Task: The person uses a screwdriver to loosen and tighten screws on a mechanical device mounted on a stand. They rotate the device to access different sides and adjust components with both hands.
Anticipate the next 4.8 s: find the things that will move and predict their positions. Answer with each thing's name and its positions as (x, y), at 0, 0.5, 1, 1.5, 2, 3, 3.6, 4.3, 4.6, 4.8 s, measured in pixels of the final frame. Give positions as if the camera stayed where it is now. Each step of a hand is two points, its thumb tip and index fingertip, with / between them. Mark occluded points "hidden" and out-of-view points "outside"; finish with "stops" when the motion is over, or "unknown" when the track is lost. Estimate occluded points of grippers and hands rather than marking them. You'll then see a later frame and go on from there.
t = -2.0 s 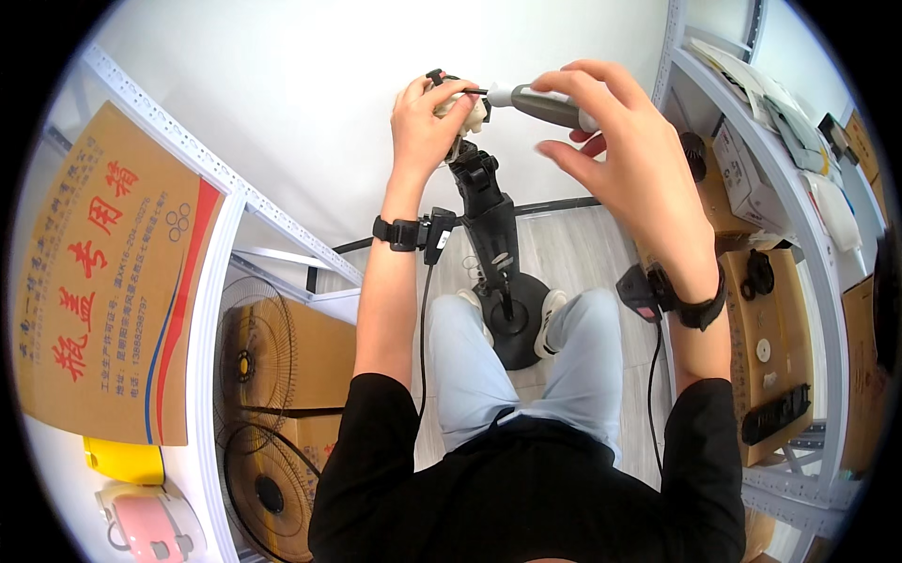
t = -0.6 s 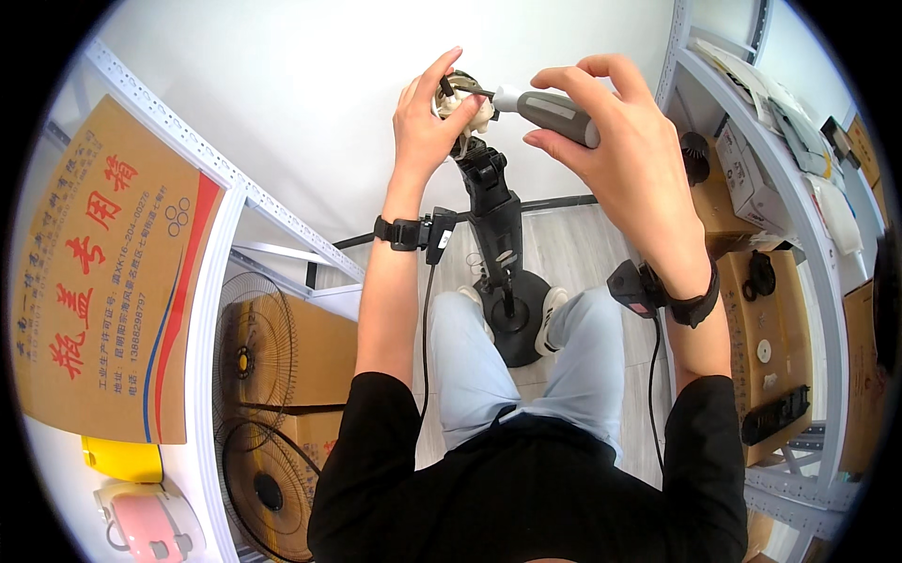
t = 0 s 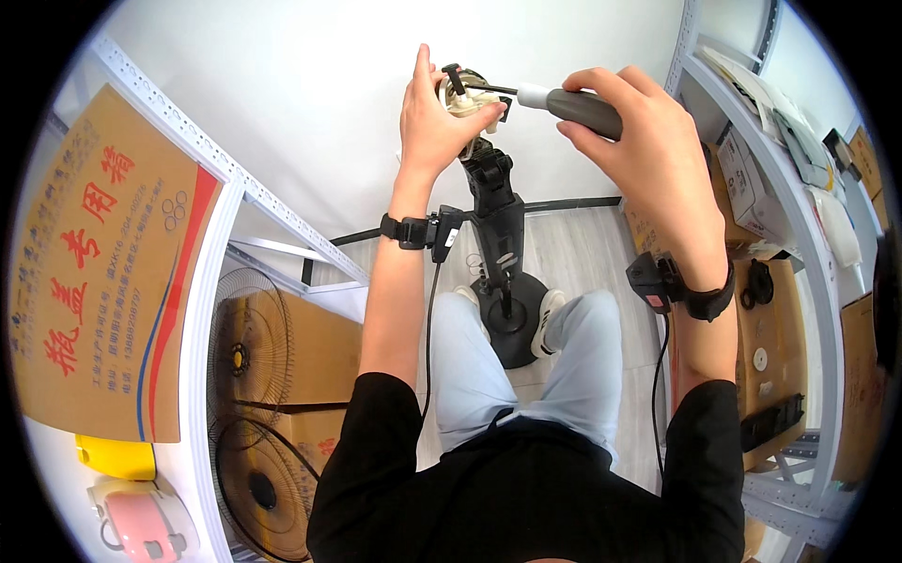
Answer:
grey and white screwdriver: (557, 103) (565, 95) (579, 94) (582, 88) (588, 84) (592, 91) (590, 88) (571, 95) stops
fan motor head on black stand: (469, 101) (475, 95) (481, 89) (481, 88) (485, 88) (484, 86) (483, 86) (479, 87) (473, 91) (478, 94)
left hand: (500, 109)/(421, 45) (515, 105)/(445, 54) (519, 104)/(452, 53) (520, 102)/(454, 55) (519, 102)/(457, 57) (517, 99)/(456, 55) (517, 101)/(457, 56) (515, 103)/(455, 56) (514, 106)/(451, 58) (516, 113)/(459, 63)
right hand: (575, 121)/(578, 89) (582, 100)/(594, 71) (598, 94)/(603, 79) (601, 93)/(603, 76) (613, 90)/(616, 77) (622, 87)/(624, 85) (615, 96)/(618, 83) (587, 111)/(592, 82) (581, 112)/(592, 90) (589, 118)/(598, 90)

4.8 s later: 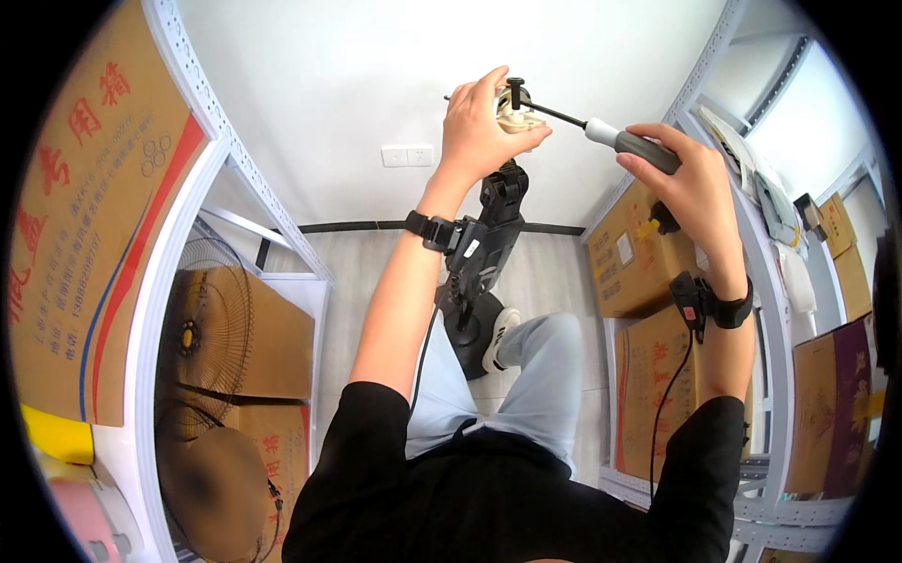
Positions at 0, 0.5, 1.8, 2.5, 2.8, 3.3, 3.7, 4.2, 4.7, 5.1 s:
grey and white screwdriver: (613, 137) (663, 197) (786, 355) (801, 340) (799, 336) (799, 335) (800, 336) (799, 337) (743, 334) (701, 314)
fan motor head on black stand: (513, 108) (489, 115) (487, 111) (488, 110) (488, 110) stops
small metal screw: hidden hidden hidden hidden (793, 313) (793, 310) (794, 310) (793, 298) (712, 263) (641, 248)
left hand: (546, 134)/(503, 74) (500, 124)/(475, 66) (495, 124)/(440, 92) (491, 134)/(443, 101) (491, 139)/(444, 105) (489, 144)/(442, 108) (505, 163)/(477, 129) (665, 271)/(672, 265) (689, 246)/(700, 250) (645, 248)/(656, 247)
right hand: (626, 158)/(635, 135) (673, 221)/(689, 198) (781, 369)/(786, 371) (800, 345)/(807, 350) (798, 340)/(806, 343) (799, 338)/(807, 343) (800, 340)/(807, 346) (798, 346)/(806, 350) (747, 359)/(759, 356) (713, 333)/(723, 328)

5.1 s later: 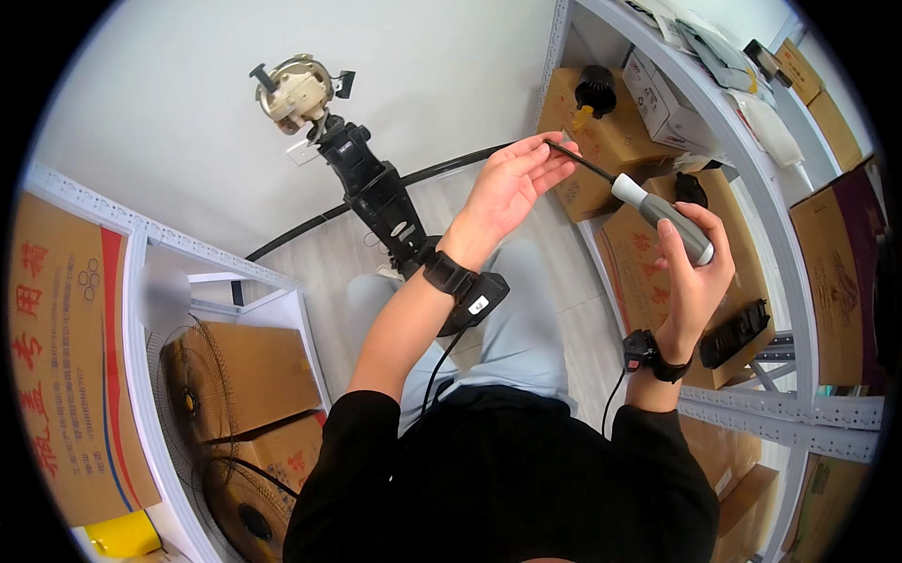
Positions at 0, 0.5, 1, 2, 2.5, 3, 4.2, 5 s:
grey and white screwdriver: (640, 200) (610, 204) (603, 209) (497, 186) (502, 190) (503, 192) (491, 198) (489, 198)
small metal screw: (545, 144) (510, 159) (494, 175) (381, 145) (382, 150) (379, 150) (362, 151) (375, 149)
left hand: (541, 142)/(560, 136) (500, 145)/(514, 149) (490, 155)/(497, 161) (370, 129)/(388, 127) (370, 126)/(389, 125) (365, 131)/(383, 128) (348, 135)/(370, 128) (362, 135)/(383, 132)
right hand: (663, 221)/(678, 209) (637, 227)/(651, 210) (632, 226)/(642, 210) (527, 209)/(522, 185) (532, 212)/(528, 188) (538, 212)/(530, 191) (519, 226)/(520, 194) (516, 232)/(520, 199)

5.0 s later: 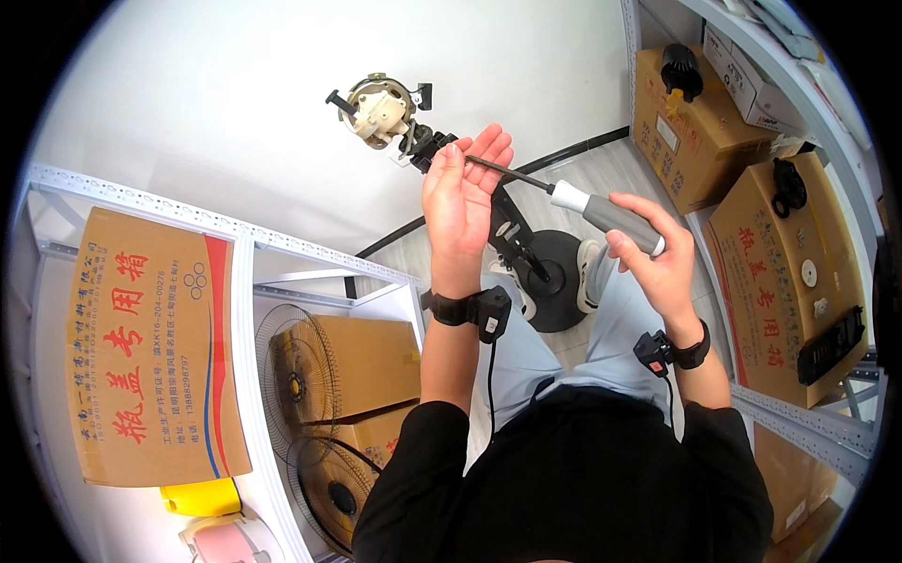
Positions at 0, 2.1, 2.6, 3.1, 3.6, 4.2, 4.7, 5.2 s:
grey and white screwdriver: (579, 201) (494, 143) (482, 135) (473, 125) (472, 110) (467, 98) stops
small metal screw: (465, 156) (422, 103) hidden hidden hidden hidden hidden hidden
left hand: (447, 145)/(469, 141) (322, 160)/(325, 148) (380, 128)/(353, 90) (382, 127)/(355, 92) (390, 122)/(357, 90) stops
right hand: (608, 236)/(610, 201) (521, 181)/(518, 143) (510, 175)/(501, 138) (506, 166)/(490, 131) (493, 135)/(505, 91) (494, 111)/(503, 75) (506, 122)/(505, 84) (516, 125)/(510, 81)

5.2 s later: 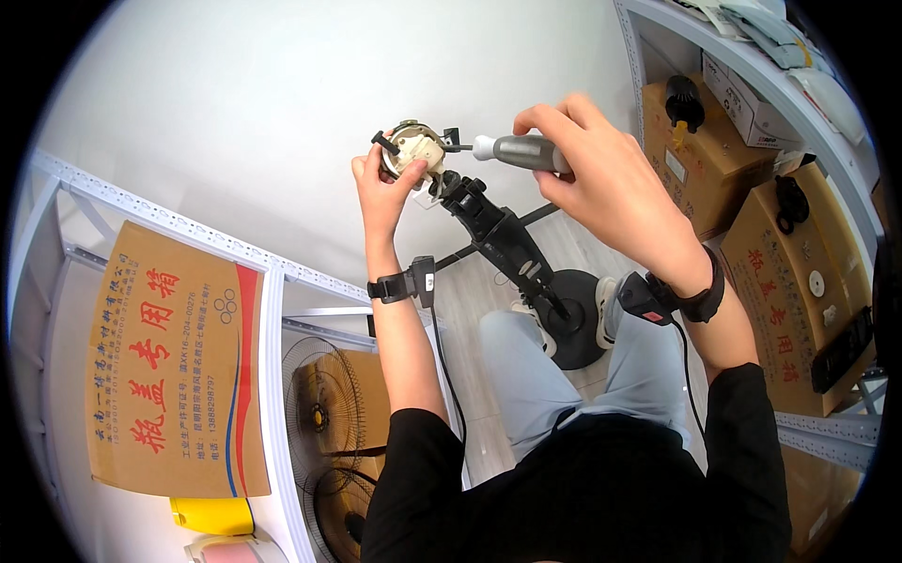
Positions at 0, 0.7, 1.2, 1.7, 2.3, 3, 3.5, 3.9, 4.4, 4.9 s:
right hand: (537, 169)/(531, 130) (536, 161)/(540, 133) (518, 151)/(537, 130) (516, 183)/(523, 149) (516, 171)/(523, 143) (519, 177)/(523, 146) (521, 178)/(526, 152) (528, 165)/(533, 141) (526, 142)/(537, 113) (535, 142)/(533, 110)

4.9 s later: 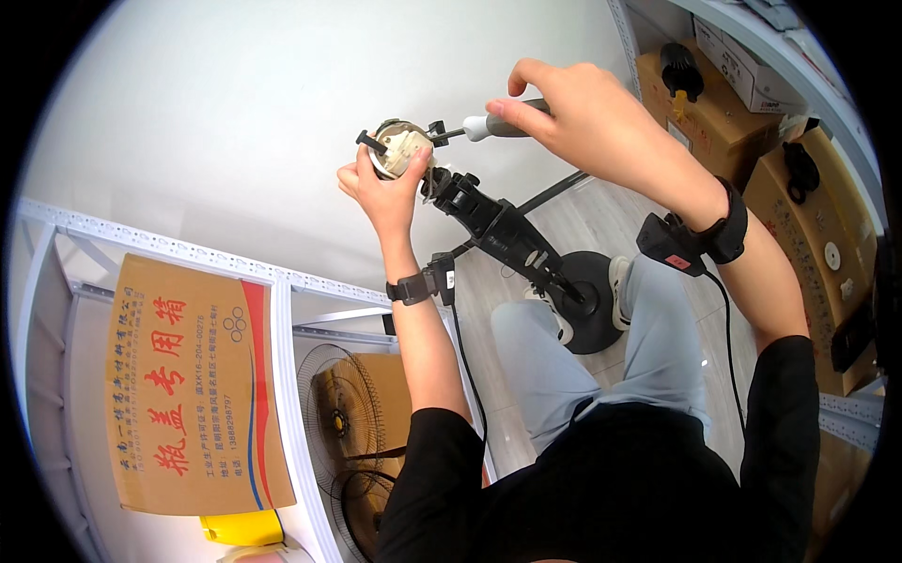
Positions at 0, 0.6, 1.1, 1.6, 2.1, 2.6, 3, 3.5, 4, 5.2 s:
grey and white screwdriver: (488, 125) (494, 126) (491, 126) (482, 136) (479, 145) (481, 127) (483, 130) (477, 129) (476, 132) (491, 119)
left hand: (428, 153)/(372, 140) (431, 150)/(371, 140) (431, 150)/(371, 141) (422, 158)/(367, 140) (411, 163)/(367, 142) (415, 161)/(367, 140) (407, 158)/(366, 140) (406, 159)/(365, 141) (413, 159)/(367, 138) (417, 185)/(365, 143)
right hand: (524, 130)/(519, 96) (527, 130)/(526, 102) (523, 131)/(522, 100) (505, 152)/(525, 129) (517, 176)/(527, 163) (527, 155)/(523, 140) (507, 142)/(513, 120) (512, 139)/(514, 126) (503, 139)/(512, 129) (475, 151)/(475, 139)

